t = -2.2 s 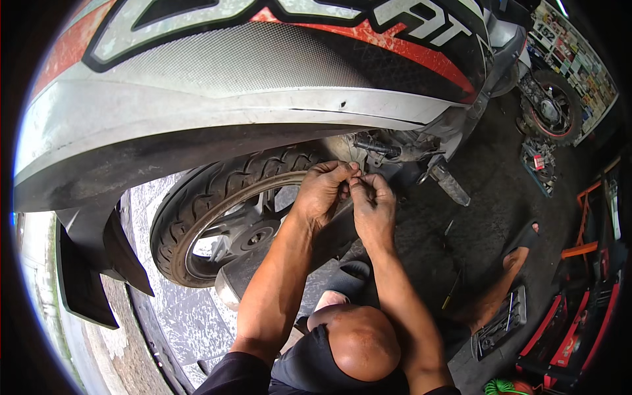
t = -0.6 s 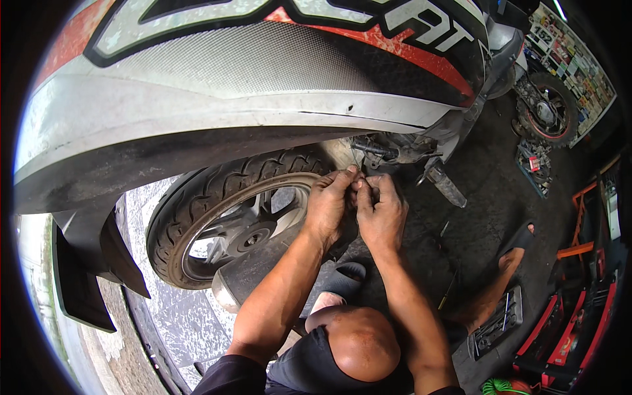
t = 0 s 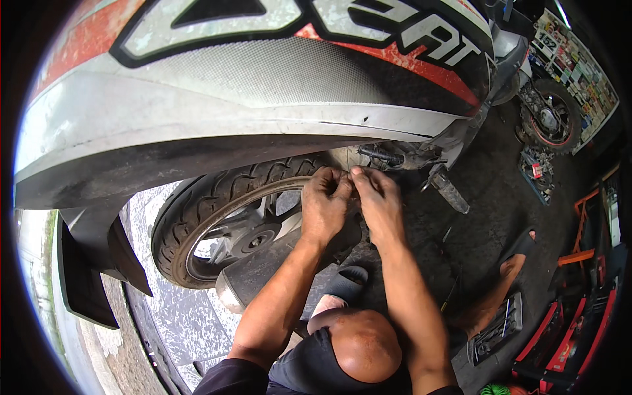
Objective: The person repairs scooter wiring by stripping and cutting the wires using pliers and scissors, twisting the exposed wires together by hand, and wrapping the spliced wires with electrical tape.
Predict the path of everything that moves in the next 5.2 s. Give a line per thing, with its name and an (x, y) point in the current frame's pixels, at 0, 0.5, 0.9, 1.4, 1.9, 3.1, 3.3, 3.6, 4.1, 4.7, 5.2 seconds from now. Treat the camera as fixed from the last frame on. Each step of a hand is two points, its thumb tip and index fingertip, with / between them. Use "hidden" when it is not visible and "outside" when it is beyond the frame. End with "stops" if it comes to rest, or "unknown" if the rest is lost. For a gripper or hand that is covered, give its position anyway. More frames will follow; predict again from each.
orange-handled pliers: hidden hidden hidden (401, 313) (385, 237) (371, 212) (370, 211) (372, 213) (374, 213) (404, 298) (387, 307)
thin scooter wiring: (349, 170) (350, 167) (341, 162) (334, 163) (340, 170) (346, 172) (345, 173) (345, 174) (346, 175) (334, 171) (324, 168)
left hand: (348, 178)/(345, 184) (349, 175)/(348, 181) (329, 161)/(334, 166) (332, 169)/(335, 182) (337, 183)/(336, 190) (343, 182)/(349, 196) (338, 179)/(346, 193) (341, 180)/(347, 195) (346, 182)/(347, 195) (327, 186)/(333, 191) (331, 186)/(322, 183)
right hand: (356, 171)/(351, 177) (355, 165)/(351, 164) (382, 223)/(380, 219) (395, 320)/(401, 318) (382, 271)/(377, 255) (377, 243)/(367, 236) (378, 243)/(369, 239) (381, 242)/(374, 238) (379, 240)/(377, 240) (396, 302)/(398, 298) (401, 293)/(405, 295)

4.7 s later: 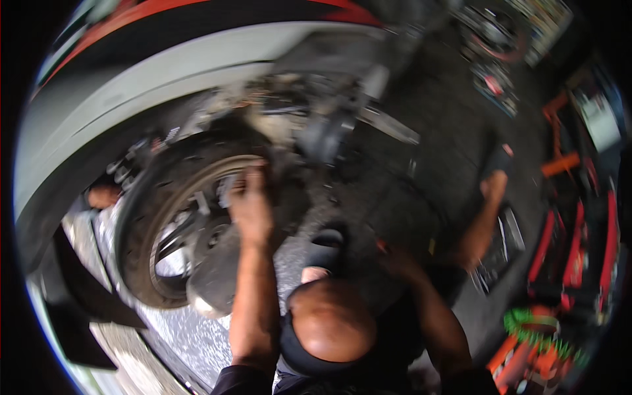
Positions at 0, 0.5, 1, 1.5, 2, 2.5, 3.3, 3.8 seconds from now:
orange-handled pliers: (385, 249) (373, 262) (365, 266) (346, 273) stops
thin scooter wiring: (253, 145) (242, 146) (249, 149) hidden hidden hidden (272, 127) (285, 123)
left hand: (253, 162)/(264, 165) (253, 162)/(247, 161) (247, 162)/(244, 161) (220, 104)/(225, 98) (229, 53)/(233, 49) (228, 56)/(232, 51) (262, 134)/(268, 121) (272, 134)/(275, 125)
right hand: (380, 255)/(381, 250) (384, 243)/(389, 244) (264, 159)/(248, 136) (274, 110)/(274, 101) (293, 92)/(302, 84) (292, 88)/(297, 79) (270, 136)/(274, 127) (300, 134)/(308, 118)

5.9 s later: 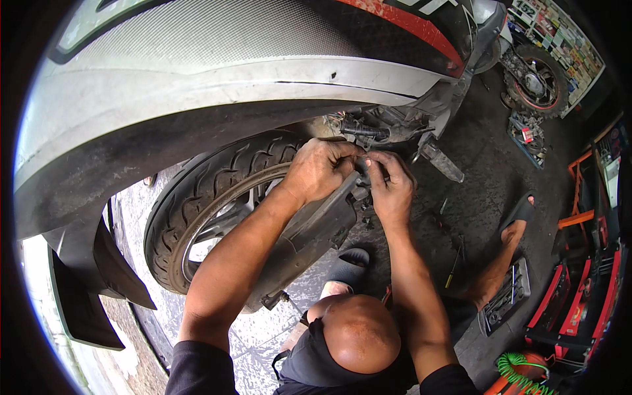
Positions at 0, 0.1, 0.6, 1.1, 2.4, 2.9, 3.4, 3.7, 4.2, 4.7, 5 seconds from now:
thin scooter wiring: (361, 155) (361, 155) (356, 157) (362, 156) (361, 150) (366, 153) (367, 156) (367, 155) (369, 155) stops
left hand: (345, 163)/(357, 153) (345, 164)/(356, 154) (345, 166)/(349, 156) (352, 166)/(358, 155) (356, 156)/(358, 153) (360, 153)/(360, 159) (368, 154)/(368, 154) (365, 157)/(365, 157) (364, 158)/(369, 154) (370, 160)/(375, 160) (371, 157)/(374, 158)
right hand: (369, 161)/(371, 153) (366, 161)/(368, 157) (362, 152)/(362, 157) (363, 155)/(364, 156) (360, 160)/(364, 149) (370, 155)/(367, 154) (367, 163)/(369, 158) (367, 160)/(370, 159) (375, 158)/(382, 150) (386, 156)/(375, 163) (386, 156)/(376, 161)

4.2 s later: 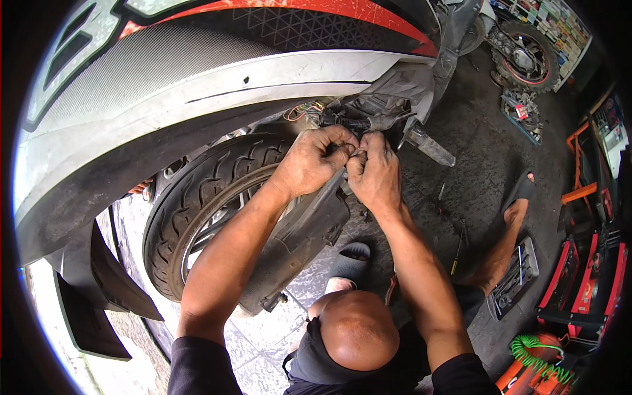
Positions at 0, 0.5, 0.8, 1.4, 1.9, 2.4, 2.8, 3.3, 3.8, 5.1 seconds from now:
orange-handled pliers: (392, 284) (392, 284) (392, 284) (392, 284) (392, 284) (392, 284) (392, 284) (398, 275) (402, 193) (386, 199)
right hand: (361, 151)/(366, 141) (371, 147)/(361, 155) (371, 147)/(362, 153) (361, 156)/(365, 150) (370, 150)/(362, 153) (368, 152)/(366, 151) (407, 211)/(401, 214) (387, 288)/(397, 278) (391, 225)/(393, 194) (399, 235)/(391, 229)

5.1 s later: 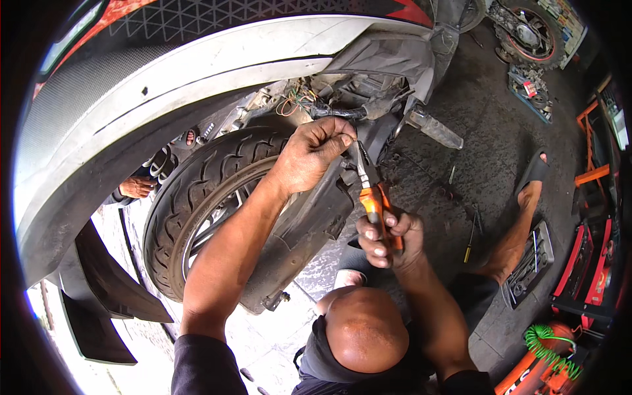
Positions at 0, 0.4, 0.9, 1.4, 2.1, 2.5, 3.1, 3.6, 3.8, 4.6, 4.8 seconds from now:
orange-handled pliers: (372, 197) (383, 189) (379, 183) (365, 192) (380, 174) (371, 165) (364, 168) (360, 168) (358, 167) (360, 168) (364, 167)
thin scooter wiring: (351, 137) (349, 135) (349, 134) (346, 137) (335, 127) (327, 123) (333, 123) (329, 122) stops
left hand: (352, 139)/(353, 138) (350, 139)/(351, 140) (352, 138)/(351, 138) (348, 143)/(345, 137) (332, 138)/(328, 128) (325, 139)/(325, 131) (331, 135)/(329, 131) (328, 132)/(326, 126) (327, 137)/(325, 129) (328, 141)/(328, 131) (324, 139)/(321, 128)
right hand: (404, 227)/(395, 221) (390, 221)/(395, 182) (388, 215)/(390, 191) (381, 235)/(368, 223) (387, 210)/(372, 196) (384, 197)/(377, 193) stops

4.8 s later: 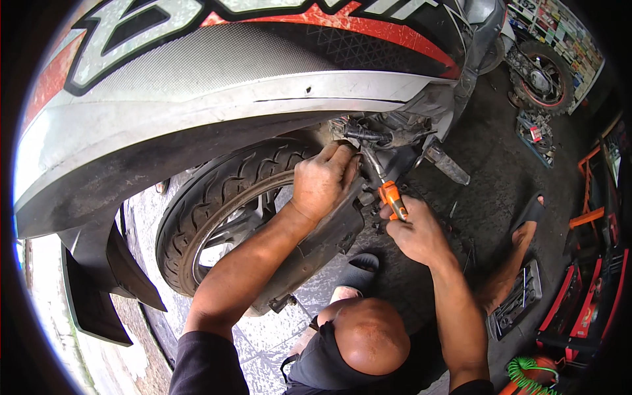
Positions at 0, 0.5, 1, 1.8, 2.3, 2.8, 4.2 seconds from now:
orange-handled pliers: (388, 190) (415, 273) (415, 282) (456, 361) (484, 367) hidden hidden
thin scooter wiring: (355, 143) (346, 151) (320, 133) hidden hidden hidden hidden
left hand: (351, 160)/(351, 150) (338, 163)/(338, 151) (325, 152)/(323, 149) (438, 290)/(435, 275) (519, 328)/(525, 308) (521, 312)/(559, 291) (455, 226)/(444, 214)
right hand: (393, 223)/(387, 215) (412, 283)/(414, 283) (403, 293)/(411, 284) (450, 357)/(451, 357) (536, 313)/(515, 318) (568, 264)/(563, 260) (460, 292)/(465, 287)

